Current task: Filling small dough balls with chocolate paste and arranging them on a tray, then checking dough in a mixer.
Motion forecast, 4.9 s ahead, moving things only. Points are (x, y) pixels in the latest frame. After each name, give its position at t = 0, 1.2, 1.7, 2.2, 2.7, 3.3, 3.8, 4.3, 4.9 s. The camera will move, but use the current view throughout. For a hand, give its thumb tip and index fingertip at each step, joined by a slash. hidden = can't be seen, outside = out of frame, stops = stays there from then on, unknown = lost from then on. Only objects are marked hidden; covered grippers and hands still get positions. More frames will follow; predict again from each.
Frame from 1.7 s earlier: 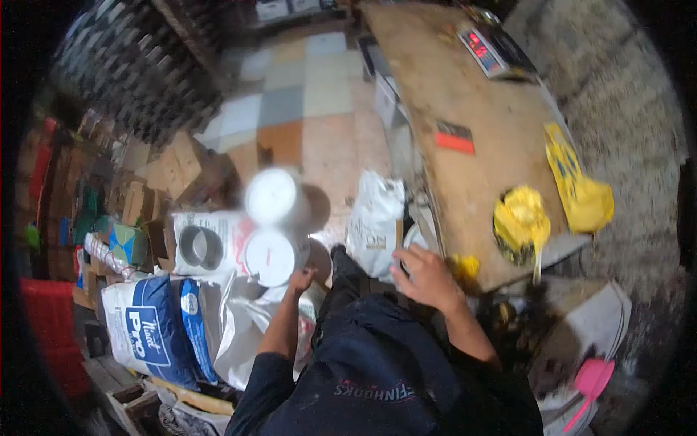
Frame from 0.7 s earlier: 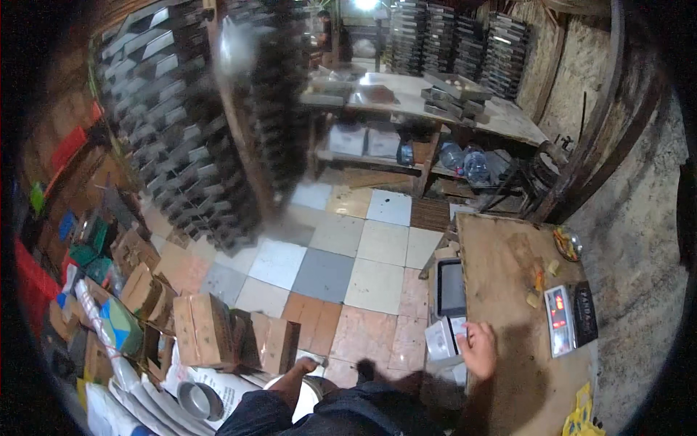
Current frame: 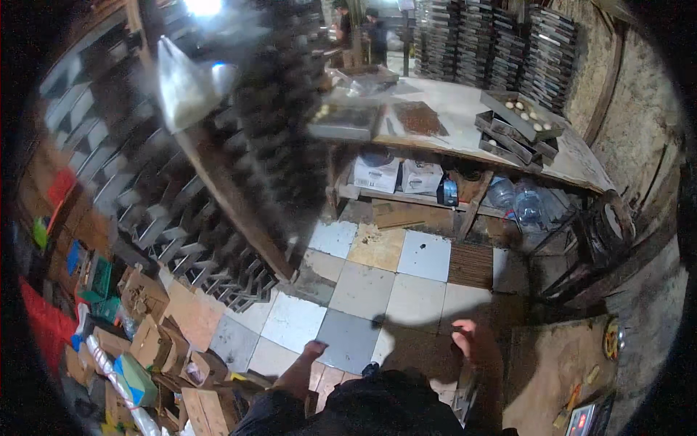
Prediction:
small pale dough ball: hidden hidden (362, 84) (418, 72) (406, 96) (413, 105) (411, 99) (415, 100) (413, 107)
chocolate-covered metal fork: hidden hidden hidden hidden (435, 107) (438, 145) (434, 124) (434, 129) (432, 132)
left hand: (327, 344)/(328, 346) (314, 131)/(307, 133) (356, 98)/(354, 94) (414, 94)/(409, 93) (405, 115)/(403, 117) (400, 122)/(405, 129) (402, 116)/(400, 121) (405, 115)/(406, 121) (399, 121)/(404, 124)
right hand: (455, 334)/(456, 325) (450, 121)/(451, 125) (433, 108)/(431, 111) (417, 95)/(414, 86) (405, 110)/(400, 114) (450, 152)/(451, 149) (440, 135)/(437, 132) stops

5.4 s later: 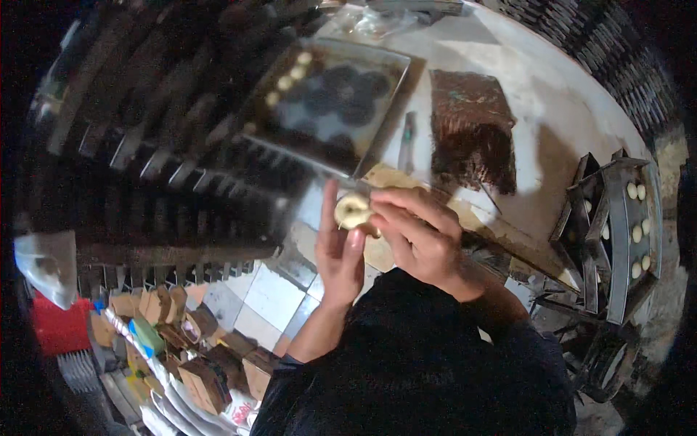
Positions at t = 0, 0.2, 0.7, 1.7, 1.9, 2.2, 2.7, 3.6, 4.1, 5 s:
small pale dough ball: (352, 211) (341, 254) (366, 180) (317, 139) (328, 110) (311, 97) (320, 91) stops
small pale dough ball: (272, 98) (272, 98) (272, 98) (272, 98) (272, 98) (280, 116) (400, 69) (371, 214) (408, 163) (457, 140)
chocolate-covered metal fork: (487, 194) (487, 194) (487, 194) (487, 194) (487, 194) (487, 194) (487, 194) (487, 194) (475, 176) (472, 150)
left hand: (366, 229)/(341, 185) (350, 263)/(341, 231) (334, 176)/(370, 154) (320, 144)/(322, 135) (290, 133)/(287, 119) (278, 123)/(275, 125) (402, 105)/(378, 65) (359, 208)/(378, 209) (389, 155)/(401, 157) (433, 139)/(443, 143)
right hand: (380, 211)/(383, 191) (361, 247)/(360, 225) (387, 164)/(392, 138) (305, 111)/(303, 107) (319, 112)/(321, 95) (305, 105)/(304, 83) (399, 91)/(397, 79) (381, 186)/(372, 188) (484, 192)/(487, 181) (479, 179)/(472, 168)

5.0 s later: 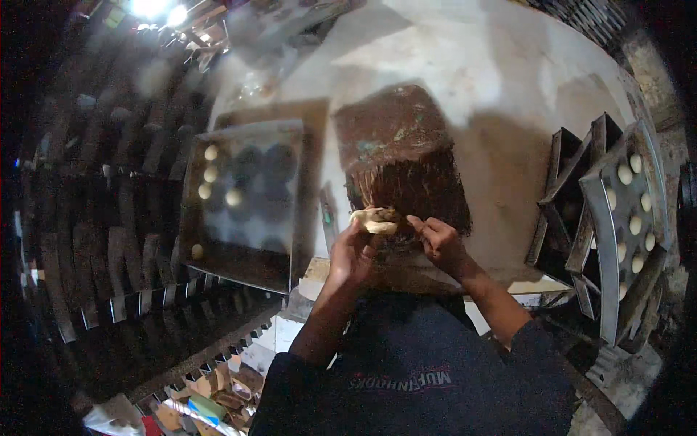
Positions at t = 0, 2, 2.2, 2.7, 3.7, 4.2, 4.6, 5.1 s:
small pale dough ball: (376, 221) (230, 312) (232, 294) (240, 239) stops
small pale dough ball: (197, 252) (197, 252) (197, 252) (197, 252) (266, 256) (274, 344) (338, 351) (331, 268)
chocolate-covered metal fork: (399, 220) hidden hidden hidden (433, 250) (433, 250) (433, 250) (424, 209)
left hand: (355, 216)/(371, 208) (280, 301)/(253, 266) (265, 280)/(260, 276) (210, 263)/(202, 256) (286, 253)/(267, 225) (284, 340)/(290, 321) (315, 331)/(337, 326) (315, 265)/(327, 245)
right hand: (426, 230)/(414, 220) (270, 304)/(257, 294) (242, 299)/(224, 284) (252, 246)/(235, 230) (286, 271)/(270, 236) (277, 320)/(277, 311) (364, 300)/(363, 287) (442, 220)/(438, 202)

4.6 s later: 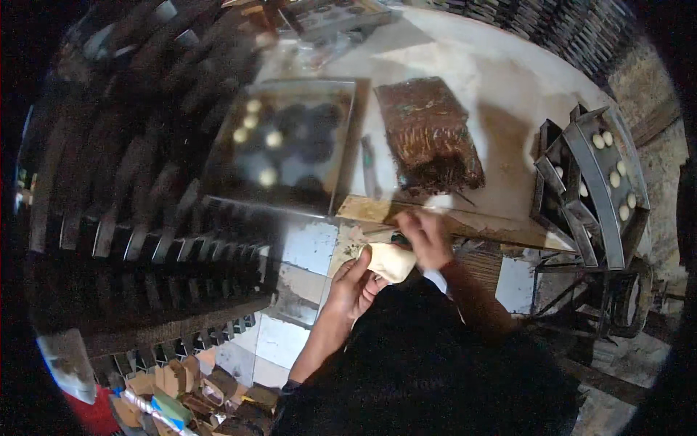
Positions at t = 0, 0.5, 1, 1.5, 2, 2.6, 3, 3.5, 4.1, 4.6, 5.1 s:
small pale dough ball: (389, 262) (376, 189) (401, 162) (418, 162) (373, 194) (305, 288) (335, 195) (322, 159) (323, 157) (313, 142) (313, 146)
small pale dough ball: (240, 135) (240, 135) (240, 135) (240, 135) (240, 135) (240, 135) (240, 135) (240, 135) (240, 135) (248, 133) (364, 123)
chocolate-covered metal fork: (458, 195) (443, 173) (453, 143) (436, 172) (457, 198) stops
left hand: (360, 246)/(380, 246) (365, 181)/(370, 176) (396, 155)/(397, 153) (404, 154)/(415, 158) (389, 208)/(362, 180) (329, 280)/(308, 263) (316, 199)/(343, 178) (363, 135)/(343, 112) (288, 176)/(284, 161) (254, 135)/(251, 137) (367, 139)/(358, 125)
right hand: (407, 220)/(405, 211) (458, 182)/(454, 168) (461, 154)/(456, 142) (456, 188)/(446, 170) (377, 207)/(385, 183) (319, 298)/(315, 266) (346, 172)/(349, 155) (345, 147)/(339, 136) (314, 160)/(313, 143) (311, 150)/(312, 131) (383, 131)/(384, 105)

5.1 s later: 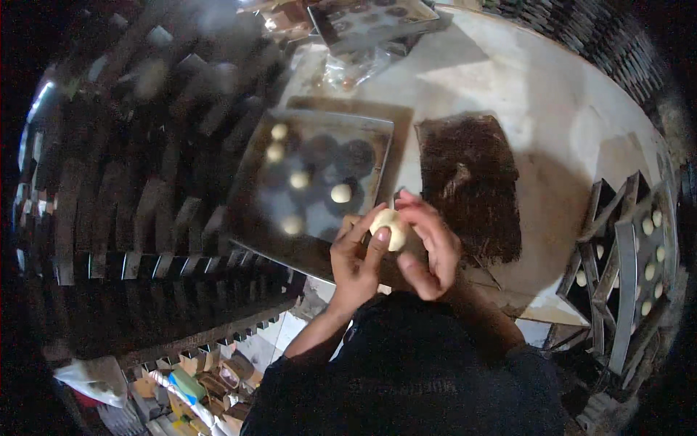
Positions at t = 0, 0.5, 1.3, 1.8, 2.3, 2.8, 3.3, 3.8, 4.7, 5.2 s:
small pale dough ball: (388, 230) (358, 321) (390, 241) (446, 227) (408, 263) (307, 375) (349, 323) (321, 260) (324, 148) (317, 147)
small pale dough ball: (274, 153) (274, 153) (274, 153) (274, 153) (274, 153) (274, 153) (274, 153) (274, 153) (274, 153) (368, 177)
chocolate-covered metal fork: (486, 270) (486, 270) (483, 202) (459, 233) (479, 267) stops
left hand: (392, 233)/(385, 209) (354, 316)/(370, 309) (377, 235)/(384, 219) (432, 213)/(444, 212) (403, 268)/(399, 242) (318, 383)/(308, 356) (326, 332)/(364, 305) (381, 261)/(361, 217) (280, 169)/(279, 162) (366, 186)/(350, 150)
right hand: (410, 237)/(416, 200) (379, 302)/(371, 286) (496, 220)/(493, 211) (480, 243)/(471, 229) (422, 278)/(429, 258) (325, 374)/(325, 357) (366, 321)/(369, 300) (361, 257)/(355, 246) (322, 158)/(319, 134) (377, 187)/(379, 176)

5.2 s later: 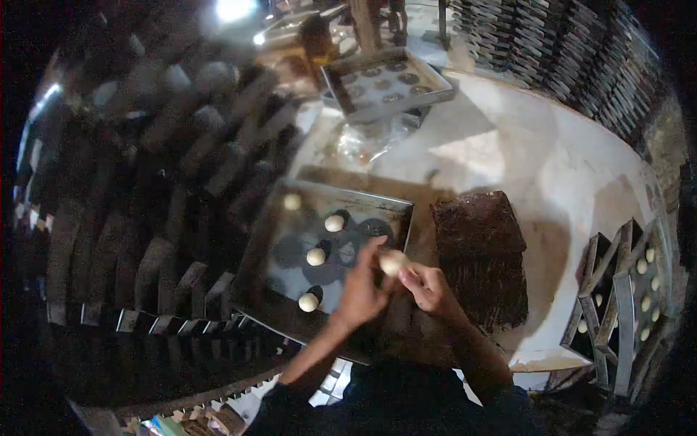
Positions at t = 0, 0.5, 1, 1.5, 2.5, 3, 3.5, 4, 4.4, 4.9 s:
small pale dough ball: (392, 263) (455, 373) (397, 405) (405, 351) (435, 312) (374, 404) outside (395, 369) (332, 341) (369, 232)
chocolate-covered metal fork: (489, 334) (489, 334) (489, 334) (477, 314) (485, 313) (491, 334) (491, 334) (491, 334) (491, 334) hidden
left hand: (390, 271)/(377, 237) (453, 390)/(444, 348) (388, 402)/(402, 393) (397, 353)/(403, 335) (420, 311)/(432, 307) (383, 420)/(352, 387) (381, 431)/(359, 424) (424, 383)/(386, 351) (378, 314)/(369, 311) (334, 295)/(335, 279)
right hand: (401, 272)/(401, 259) (461, 363)/(451, 353) (414, 381)/(402, 371) (489, 322)/(488, 307) (492, 327)/(489, 312) (385, 416)/(387, 408) outside (424, 378)/(424, 365) (383, 338)/(374, 327) (365, 249)/(369, 227)

